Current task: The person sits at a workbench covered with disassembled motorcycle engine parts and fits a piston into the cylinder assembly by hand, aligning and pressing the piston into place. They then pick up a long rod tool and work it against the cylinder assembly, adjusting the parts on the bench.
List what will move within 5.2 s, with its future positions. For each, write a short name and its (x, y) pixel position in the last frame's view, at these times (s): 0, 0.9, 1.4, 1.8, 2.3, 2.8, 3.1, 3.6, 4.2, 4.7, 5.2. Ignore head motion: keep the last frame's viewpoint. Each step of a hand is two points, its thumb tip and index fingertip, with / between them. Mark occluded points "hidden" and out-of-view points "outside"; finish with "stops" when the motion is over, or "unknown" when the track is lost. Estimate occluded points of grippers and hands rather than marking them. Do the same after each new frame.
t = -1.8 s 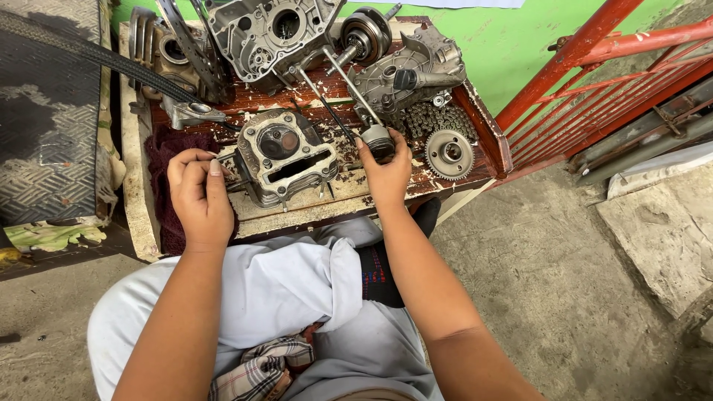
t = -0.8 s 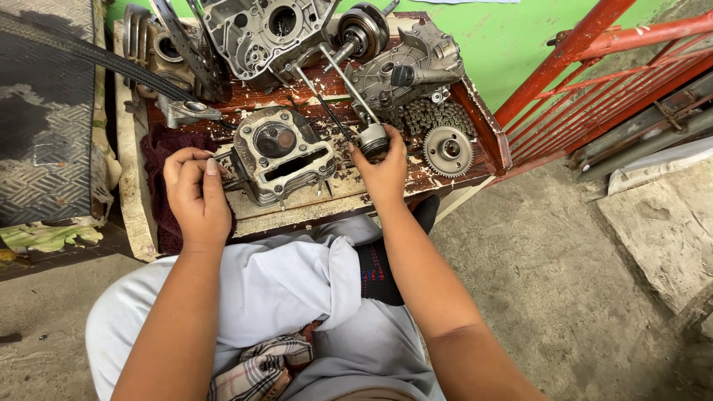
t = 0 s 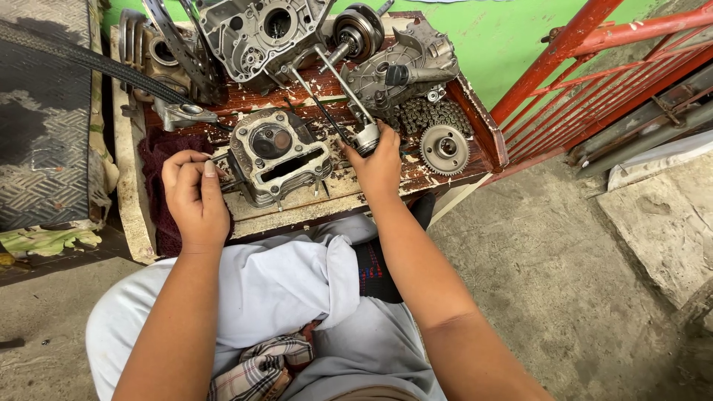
right hand: (342, 144)/(382, 122) (341, 146)/(380, 128) (341, 148)/(380, 130) (341, 146)/(381, 123) (361, 135)/(390, 131) (353, 138)/(384, 131) (351, 140)/(386, 127) (344, 145)/(386, 125) (349, 145)/(382, 113) stops

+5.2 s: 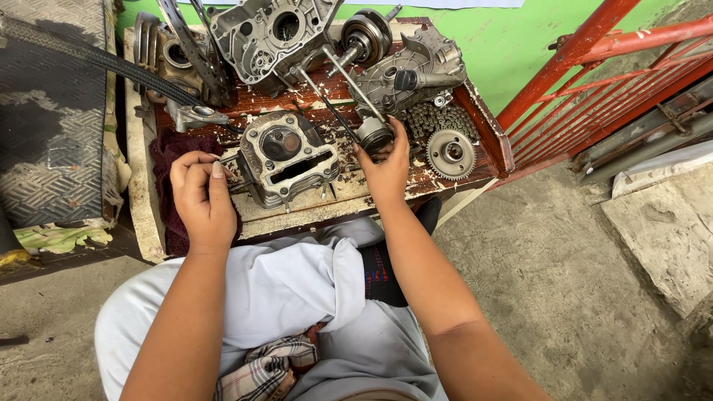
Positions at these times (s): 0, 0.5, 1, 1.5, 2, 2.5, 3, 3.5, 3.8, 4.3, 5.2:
silver piston: (374, 135) (370, 131) (378, 138) (377, 131) (379, 125) (377, 150) (370, 154) (375, 148) (376, 146) (379, 143) (390, 149)
left hand: (217, 167)/(223, 177) (218, 167)/(223, 176) (218, 168)/(223, 177) (218, 167)/(223, 176) (219, 167)/(223, 175) (220, 168)/(224, 176) (222, 170)/(226, 177) (225, 170)/(229, 177) (225, 168)/(229, 176) (225, 168)/(230, 176) (356, 147)/(354, 127)
right hand: (356, 148)/(392, 118) (354, 147)/(389, 117) (360, 142)/(393, 122) (361, 142)/(393, 122) (369, 138)/(405, 119) (359, 145)/(396, 124) (346, 166)/(395, 125) (357, 160)/(399, 125) (355, 152)/(396, 123) (362, 142)/(410, 124) (370, 149)/(418, 126)

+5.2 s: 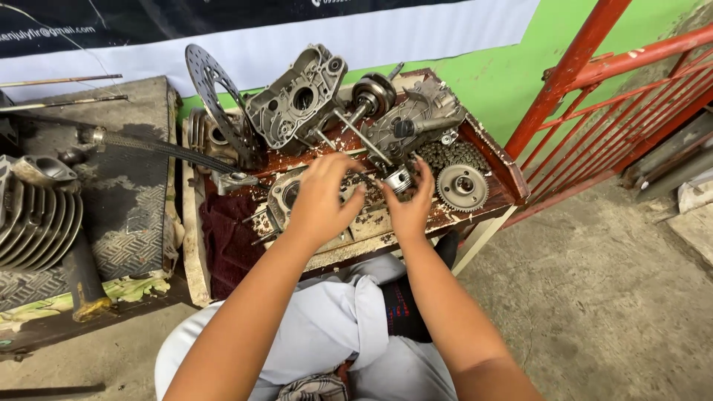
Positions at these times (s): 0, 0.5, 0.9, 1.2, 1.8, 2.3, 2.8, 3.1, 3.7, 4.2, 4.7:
silver piston: (399, 182) (408, 179) (407, 182) (394, 180) (393, 186) (390, 187) (399, 186) (408, 179) (428, 169) (455, 174) (445, 169)
left hand: (358, 183)/(354, 167) (369, 171)/(383, 154) (370, 171)/(385, 157) (367, 190)/(384, 162) (359, 189)/(387, 166) (360, 190)/(385, 169) (358, 185)/(386, 147) (312, 191)/(311, 170) (257, 218)/(248, 208) stops
right hand: (381, 184)/(421, 158) (393, 183)/(432, 166) (385, 187)/(426, 163) (378, 190)/(411, 164) (384, 200)/(404, 169) (389, 204)/(400, 171) (389, 203)/(409, 170) (394, 194)/(423, 166) (405, 180)/(438, 160) (437, 174)/(473, 169) (425, 170)/(464, 164)

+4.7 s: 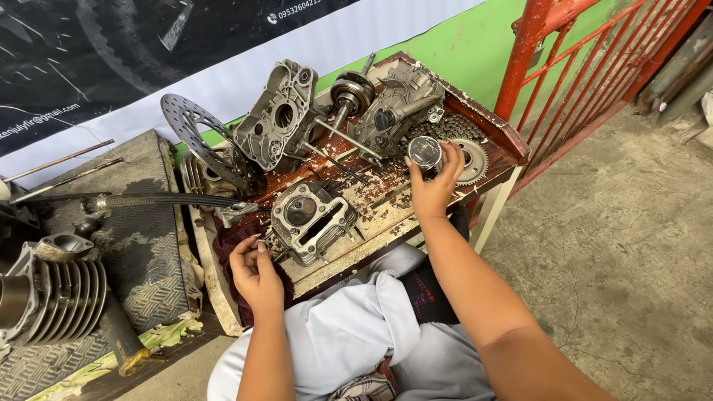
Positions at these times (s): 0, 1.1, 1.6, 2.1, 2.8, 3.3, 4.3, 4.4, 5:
silver piston: (426, 154) (410, 168) stops
metal cylinder head: (311, 222) (312, 223) (312, 223) (313, 220) (315, 222) (317, 222) (324, 229) stops
left hand: (261, 246)/(254, 239) (277, 248)/(282, 263) (264, 244)/(274, 258) (268, 242)/(259, 243) (273, 243)/(264, 242) (274, 243)/(268, 241) (286, 253)/(269, 246) stops
right hand: (410, 159)/(445, 143) (359, 210)/(345, 192) (362, 209)/(344, 193) (360, 208)/(347, 196) (344, 210)/(349, 196) (350, 210)/(353, 198) (350, 211)/(350, 184) (349, 213)/(347, 181) (333, 221)/(339, 184)

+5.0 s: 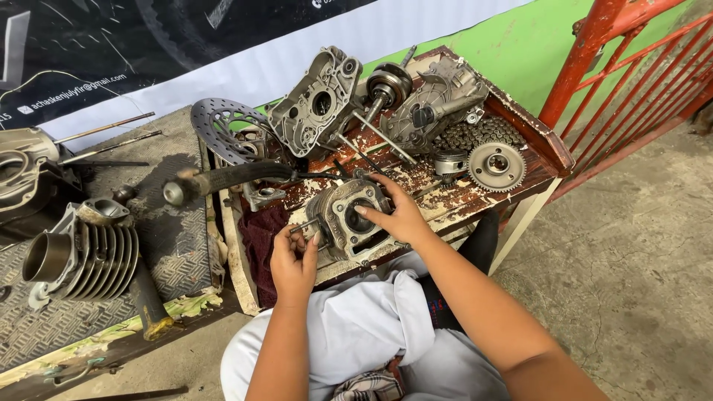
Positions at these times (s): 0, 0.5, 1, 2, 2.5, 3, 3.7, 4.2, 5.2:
metal cylinder head: (353, 216) (350, 214) (348, 217) (345, 211) (339, 201) stops
left hand: (317, 238)/(298, 228) (311, 236)/(294, 226) (294, 234)/(291, 228) (294, 232)/(289, 224) (300, 228)/(294, 223) (328, 236)/(327, 221) stops
right hand: (361, 211)/(369, 175) (373, 211)/(376, 175) (377, 202)/(376, 177) (380, 201)/(376, 176) (381, 194)/(381, 179) (362, 222)/(362, 209) (360, 192)/(363, 186) (365, 224)/(361, 214) (375, 172)/(383, 163)

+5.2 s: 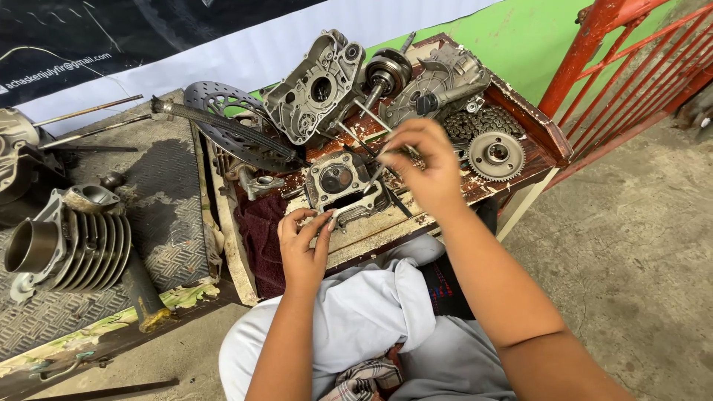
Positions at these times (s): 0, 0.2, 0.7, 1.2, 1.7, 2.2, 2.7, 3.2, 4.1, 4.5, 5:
long metal bolt: (375, 176) (438, 153) (461, 137) (459, 139) hidden hidden hidden hidden hidden hidden hidden
long metal bolt: hidden hidden hidden hidden (381, 166) (466, 133) hidden hidden hidden hidden hidden
left hand: (331, 225)/(329, 214) (331, 225)/(328, 214) (322, 220)/(319, 211) (322, 213)/(317, 204) (318, 212)/(317, 196) (327, 214)/(324, 195) (326, 216)/(323, 196) (327, 215)/(323, 195) (325, 216)/(325, 196) (297, 211)/(303, 202) (326, 217)/(311, 195)
right hand: (382, 158)/(390, 149) (452, 118)/(458, 113) (468, 151)/(474, 140) (331, 224)/(329, 200) (389, 147)/(396, 138) (470, 145)/(475, 130) (356, 191)/(353, 178) (382, 134)/(384, 128) (338, 195)/(334, 181) (326, 200)/(327, 193) (325, 192)/(326, 184)

